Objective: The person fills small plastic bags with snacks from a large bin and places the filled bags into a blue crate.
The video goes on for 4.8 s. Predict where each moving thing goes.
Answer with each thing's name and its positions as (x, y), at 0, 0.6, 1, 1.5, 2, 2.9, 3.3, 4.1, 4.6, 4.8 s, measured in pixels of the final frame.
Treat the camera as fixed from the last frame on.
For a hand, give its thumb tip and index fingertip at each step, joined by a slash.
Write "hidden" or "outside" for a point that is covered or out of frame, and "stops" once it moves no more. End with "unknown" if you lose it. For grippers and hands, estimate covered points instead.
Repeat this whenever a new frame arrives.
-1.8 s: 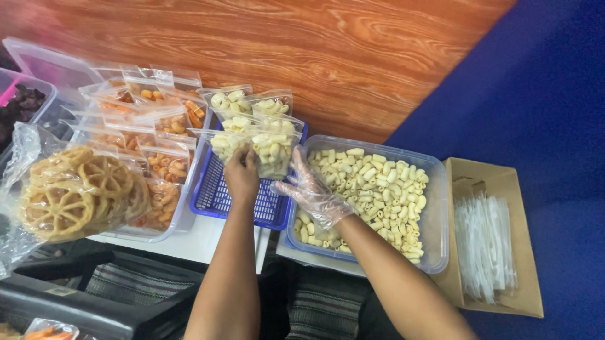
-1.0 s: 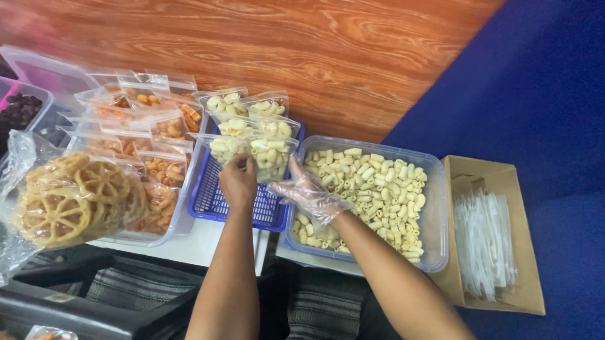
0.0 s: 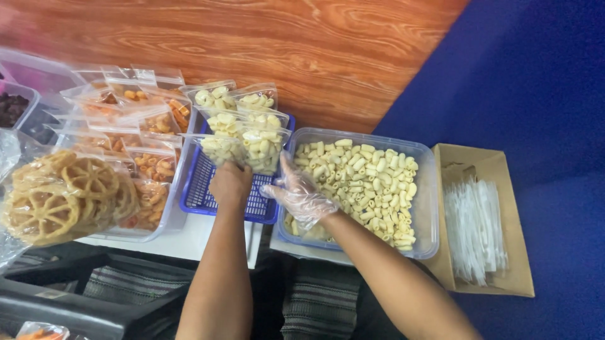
small clear plastic zip bag: hidden hidden hidden hidden hidden hidden hidden (573, 223) (461, 240) (427, 233)
left hand: (245, 169)/(242, 173) (275, 172)/(262, 180) (327, 195)/(309, 208) (343, 208)/(320, 226) (337, 205)/(320, 216) (325, 205)/(318, 202) (318, 208)/(315, 201) (355, 215)/(349, 199) (455, 298)/(473, 214) (446, 298)/(449, 206)
right hand: (262, 195)/(282, 155) (334, 229)/(339, 194) (422, 238)/(419, 222) (506, 240)/(515, 219) (509, 228)/(493, 229) (511, 243)/(501, 227) (476, 252)/(472, 248) (604, 228)/(601, 214) (490, 223)/(487, 204) (466, 222)/(460, 199)

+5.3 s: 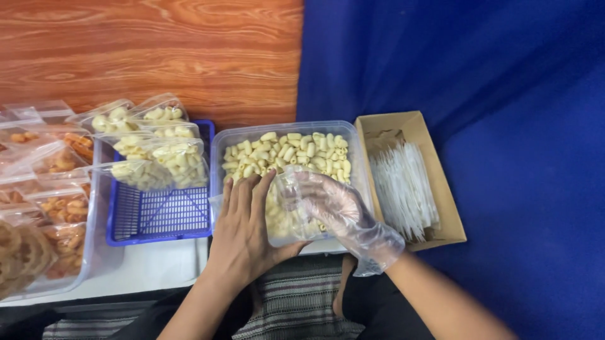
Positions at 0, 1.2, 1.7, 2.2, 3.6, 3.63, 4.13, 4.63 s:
small clear plastic zip bag: (271, 210) (274, 219) (275, 222) (279, 223) (283, 215) (284, 215) (279, 216) (280, 225)
left hand: (312, 239)/(272, 172) (311, 241)/(298, 178) (299, 246)/(302, 179) (301, 250)/(309, 187) (257, 194)/(264, 189) (259, 194)/(265, 191) (255, 193)/(263, 191) (259, 197)/(267, 198)
right hand: (307, 203)/(294, 175) (304, 226)/(298, 199) (304, 227)/(297, 198) (304, 204)/(294, 198) (312, 209)/(301, 188) (311, 201)/(301, 192) (302, 233)/(290, 194) (292, 240)/(283, 212)

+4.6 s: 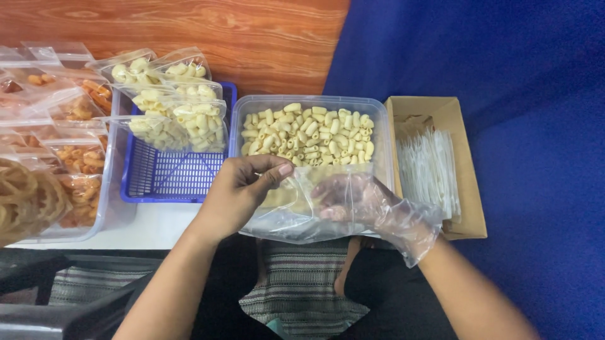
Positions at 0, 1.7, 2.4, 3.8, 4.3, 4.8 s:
small clear plastic zip bag: (304, 201) (282, 164) (243, 159) (243, 161) (261, 159) (282, 165)
left hand: (286, 170)/(293, 172) (280, 185)/(279, 119) (205, 163)/(206, 90) (225, 174)/(181, 103) (261, 175)/(238, 96) (306, 205)/(272, 125)
right hand: (316, 218)/(307, 188) (315, 210)/(306, 190) (317, 227)/(311, 198) (327, 223)/(321, 204) (319, 213)/(299, 197) (337, 187)/(325, 183)

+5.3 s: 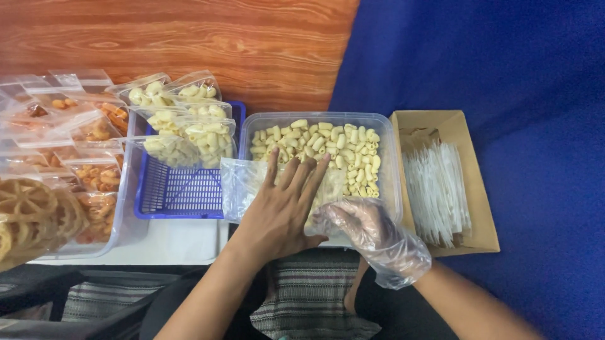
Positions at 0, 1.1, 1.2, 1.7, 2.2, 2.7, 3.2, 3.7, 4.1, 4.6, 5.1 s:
small clear plastic zip bag: (282, 192) (249, 183) (247, 181) (260, 185) (286, 183) (300, 172) (299, 172) (296, 170) (298, 171) (307, 180) (292, 165)
left hand: (331, 240)/(329, 156) (273, 207)/(267, 160) (271, 206)/(264, 159) (286, 216)/(275, 166) (313, 210)/(295, 163) (340, 187)/(315, 147) (333, 186)/(314, 146) (337, 185)/(312, 146) (337, 188)/(314, 150) (348, 212)/(336, 158) (312, 189)/(297, 142)
right hand: (329, 211)/(317, 207) (301, 196)/(311, 165) (290, 184)/(298, 147) (296, 182)/(298, 166) (316, 156)/(322, 150) (340, 129)/(343, 127) (334, 140)/(334, 124) (339, 153)/(336, 119) (336, 160)/(343, 121) (329, 169)/(328, 142) (336, 151)/(332, 145)

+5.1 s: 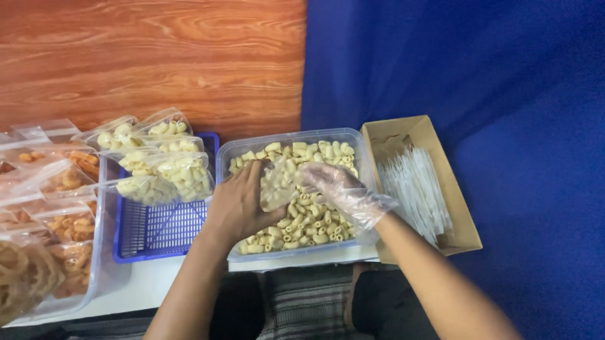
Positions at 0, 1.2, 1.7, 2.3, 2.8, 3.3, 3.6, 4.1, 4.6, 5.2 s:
small clear plastic zip bag: (267, 189) (279, 197) (290, 192) (281, 189) (273, 190) (260, 191) (264, 188) (271, 192) (283, 187) (291, 183)
left hand: (289, 210)/(269, 165) (299, 223)/(275, 184) (317, 214)/(290, 175) (309, 215)/(285, 176) (296, 212)/(271, 175) (281, 208)/(255, 176) (287, 210)/(257, 174) (293, 213)/(265, 180) (310, 205)/(279, 171) (316, 209)/(286, 173)
right hand: (310, 168)/(307, 163) (301, 165)/(300, 165) (309, 170)/(300, 158) (295, 177)/(287, 156) (319, 211)/(333, 202) (307, 248)/(304, 207) (313, 230)/(315, 213) (308, 172)/(303, 165) (306, 175)/(292, 161) (330, 151)/(328, 133)

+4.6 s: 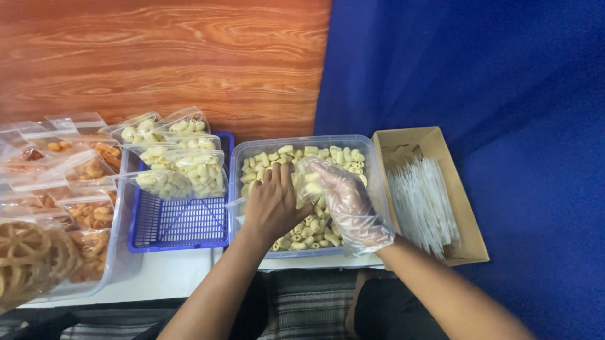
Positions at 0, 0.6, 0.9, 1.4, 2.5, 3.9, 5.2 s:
small clear plastic zip bag: (293, 191) (301, 187) (292, 199) (290, 209) (289, 225) (278, 214) (287, 210)
left hand: (319, 210)/(289, 175) (324, 214)/(297, 178) (319, 216)/(293, 181) (313, 231)/(287, 181) (314, 244)/(288, 213) (301, 226)/(273, 203) (314, 221)/(282, 197)
right hand: (317, 180)/(304, 165) (341, 158)/(340, 140) (297, 193)/(304, 172) (285, 237)/(282, 172) (324, 215)/(325, 185) (313, 222)/(308, 225) (299, 195)/(290, 183)

